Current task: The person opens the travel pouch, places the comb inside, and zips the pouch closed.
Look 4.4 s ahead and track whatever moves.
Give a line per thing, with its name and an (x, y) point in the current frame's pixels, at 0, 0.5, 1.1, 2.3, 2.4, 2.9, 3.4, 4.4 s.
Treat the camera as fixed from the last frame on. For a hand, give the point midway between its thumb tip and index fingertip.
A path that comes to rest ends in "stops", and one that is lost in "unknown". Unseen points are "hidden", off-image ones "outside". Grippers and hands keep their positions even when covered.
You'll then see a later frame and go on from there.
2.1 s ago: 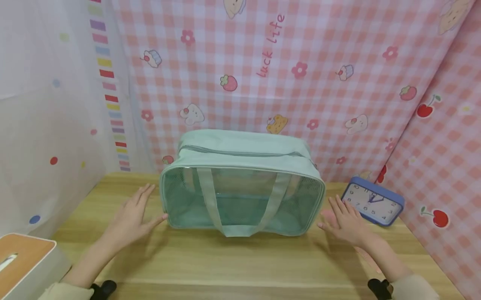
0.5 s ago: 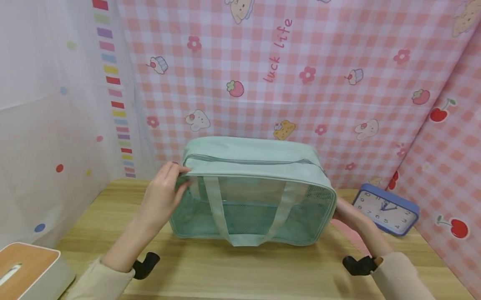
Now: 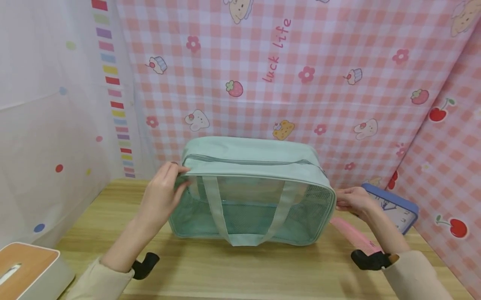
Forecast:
right hand: (322, 194) (325, 189) (329, 183) (330, 168) (330, 168) (325, 161) (316, 156) (307, 154)

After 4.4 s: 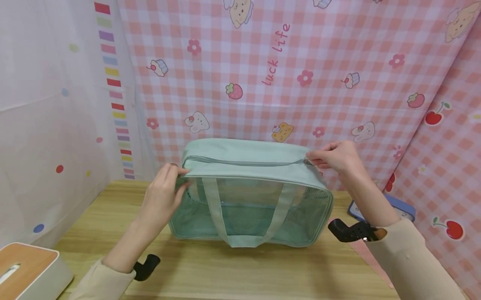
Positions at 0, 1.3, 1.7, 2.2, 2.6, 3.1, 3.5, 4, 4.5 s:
right hand: (305, 156) (276, 155) (266, 155) (257, 156) (246, 157) (233, 157) (222, 156) (215, 151) (204, 151)

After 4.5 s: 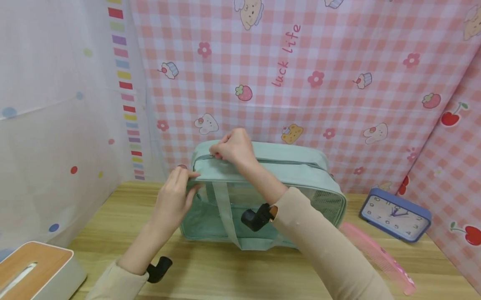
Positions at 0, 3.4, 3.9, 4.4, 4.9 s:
pink comb: (380, 254) (386, 190) (363, 156) (302, 166) (268, 180)
left hand: (201, 179) (233, 160) stops
right hand: (214, 153) (408, 195) (390, 162) (326, 159) (289, 168)

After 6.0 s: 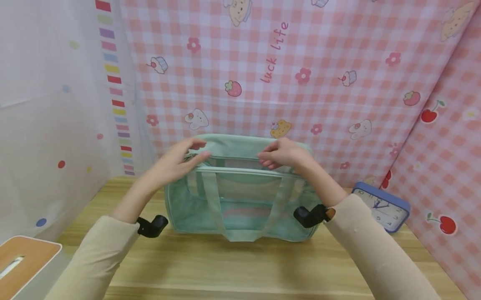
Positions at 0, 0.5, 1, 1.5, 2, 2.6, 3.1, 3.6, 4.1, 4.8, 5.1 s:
left hand: (208, 149) (186, 173) (184, 176) stops
right hand: (257, 154) (219, 153) (190, 152) (186, 152) (203, 151) (212, 149) (224, 146) (235, 145) (243, 146) (251, 143) (260, 143)

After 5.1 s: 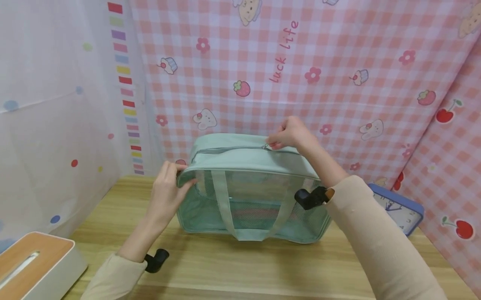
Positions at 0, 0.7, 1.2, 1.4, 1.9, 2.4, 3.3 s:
right hand: (268, 143) (297, 143) (314, 145) (315, 147) (324, 154) (333, 162) unknown

